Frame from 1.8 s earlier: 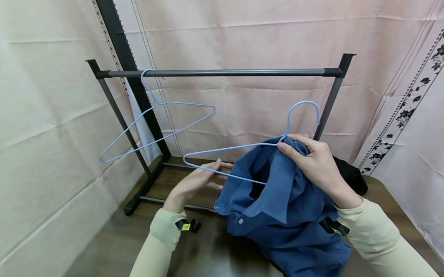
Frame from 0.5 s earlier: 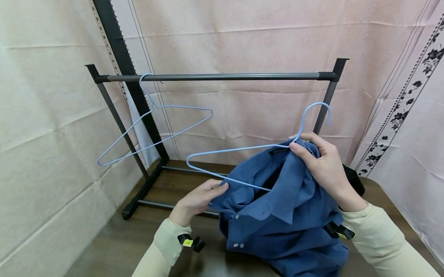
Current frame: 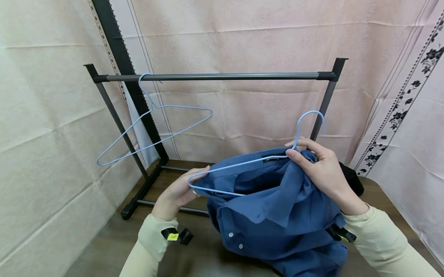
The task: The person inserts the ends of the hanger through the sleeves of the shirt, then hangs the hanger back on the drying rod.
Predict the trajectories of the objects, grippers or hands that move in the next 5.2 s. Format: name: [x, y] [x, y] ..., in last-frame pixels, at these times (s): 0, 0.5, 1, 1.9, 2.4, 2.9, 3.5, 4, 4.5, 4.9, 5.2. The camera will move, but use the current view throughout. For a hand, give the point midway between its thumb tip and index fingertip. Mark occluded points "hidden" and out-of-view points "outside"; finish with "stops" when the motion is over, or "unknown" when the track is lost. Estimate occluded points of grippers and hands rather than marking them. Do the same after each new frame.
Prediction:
blue collared shirt: [281, 215] [278, 217] [278, 216] [294, 207] [294, 200] [288, 202] [280, 208] [281, 210] [280, 215] [280, 218] [275, 216]
light blue wire hanger: [284, 156] [286, 161] [283, 162] [306, 148] [323, 145] [328, 148] [328, 148] [328, 147] [313, 153] [298, 159] [286, 155]
left hand: [208, 175] [207, 170] [209, 160] [243, 181] [252, 185] [225, 165] [219, 147] [214, 157] [227, 173] [234, 181] [223, 177]
right hand: [289, 149] [288, 150] [284, 155] [297, 148] [313, 140] [319, 142] [318, 143] [318, 140] [304, 146] [293, 149] [303, 147]

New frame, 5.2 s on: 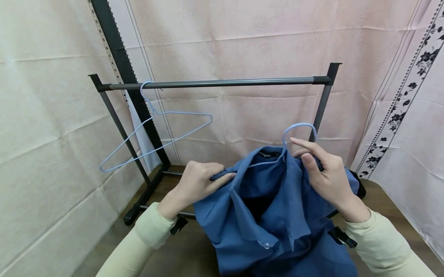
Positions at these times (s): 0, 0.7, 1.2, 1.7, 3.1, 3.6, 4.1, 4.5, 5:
blue collared shirt: [272, 217] [263, 215] [258, 211] [260, 206] [229, 158] [213, 174] [209, 173] [204, 173] [193, 174]
light blue wire hanger: [282, 157] [251, 150] [238, 139] [229, 133] [178, 90] [189, 106] [189, 106] [179, 109] [160, 111]
light blue wire hanger: [155, 132] [155, 132] [155, 132] [155, 132] [155, 132] [155, 132] [155, 132] [155, 132] [141, 126]
left hand: [221, 180] [196, 176] [188, 173] [183, 172] [148, 142] [154, 150] [156, 147] [150, 147] [134, 149]
right hand: [297, 149] [327, 160] [325, 168] [309, 233] [296, 161] [268, 173] [267, 175] [272, 180] [272, 183]

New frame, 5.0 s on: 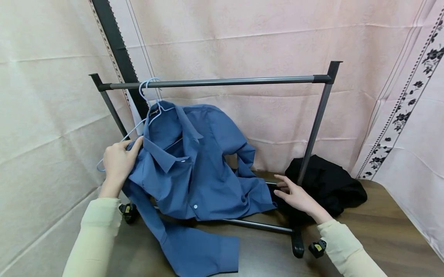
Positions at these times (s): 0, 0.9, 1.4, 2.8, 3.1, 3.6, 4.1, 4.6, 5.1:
blue collared shirt: [193, 173] [174, 172] [176, 172] [168, 173] stops
light blue wire hanger: [160, 110] [140, 114] [148, 114] stops
light blue wire hanger: [140, 125] [119, 127] stops
black button shirt: [326, 186] [326, 186] [326, 186] [313, 207] [315, 215] [316, 229] [307, 212] [302, 193] [288, 207]
left hand: [134, 148] [117, 153] [123, 152] [281, 213] [292, 213] [299, 213] [286, 196] [283, 179] [270, 167]
right hand: [272, 183] [306, 186] [321, 178] [323, 209] [323, 221] [312, 227] [301, 204] [304, 181] [307, 167]

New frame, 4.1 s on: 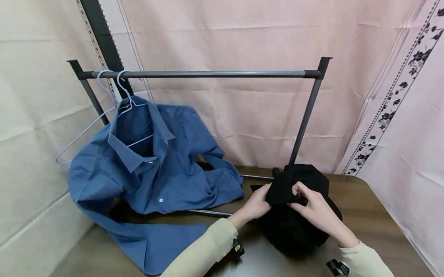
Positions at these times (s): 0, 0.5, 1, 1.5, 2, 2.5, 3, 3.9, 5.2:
black button shirt: [297, 209] [292, 191] [278, 204] [268, 232] [264, 230] [262, 232] [258, 187] [256, 224] [256, 224]
left hand: [276, 192] [274, 176] [261, 164] [252, 219] [211, 192] [216, 220] [196, 159] [211, 200] [207, 208]
right hand: [290, 200] [294, 178] [298, 165] [280, 221] [298, 202] [280, 221] [315, 179] [308, 244] [301, 231]

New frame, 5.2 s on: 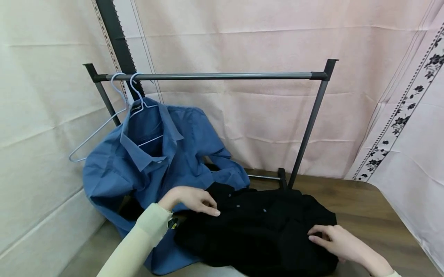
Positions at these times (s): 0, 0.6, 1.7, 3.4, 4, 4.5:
black button shirt: [260, 229] [262, 231] [247, 198] [253, 204] [272, 165] [261, 223]
left hand: [213, 209] [234, 203] [220, 165] [216, 152] [222, 92] [229, 177]
right hand: [308, 235] [299, 233] [356, 173] [285, 156] [325, 108] [287, 174]

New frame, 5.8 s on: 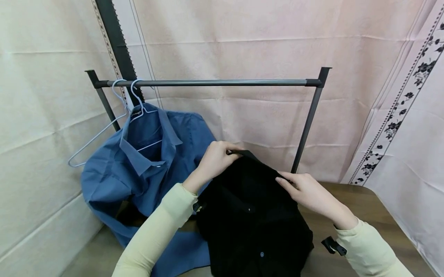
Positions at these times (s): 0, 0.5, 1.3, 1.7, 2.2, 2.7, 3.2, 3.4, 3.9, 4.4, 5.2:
left hand: [243, 154] [232, 165] [252, 167] [237, 165] [234, 167] [232, 165] [225, 162] [224, 162] [225, 164] [232, 173] [231, 177]
right hand: [273, 179] [278, 183] [263, 163] [269, 157] [268, 158] [273, 160] [269, 173] [271, 170] [285, 162] stops

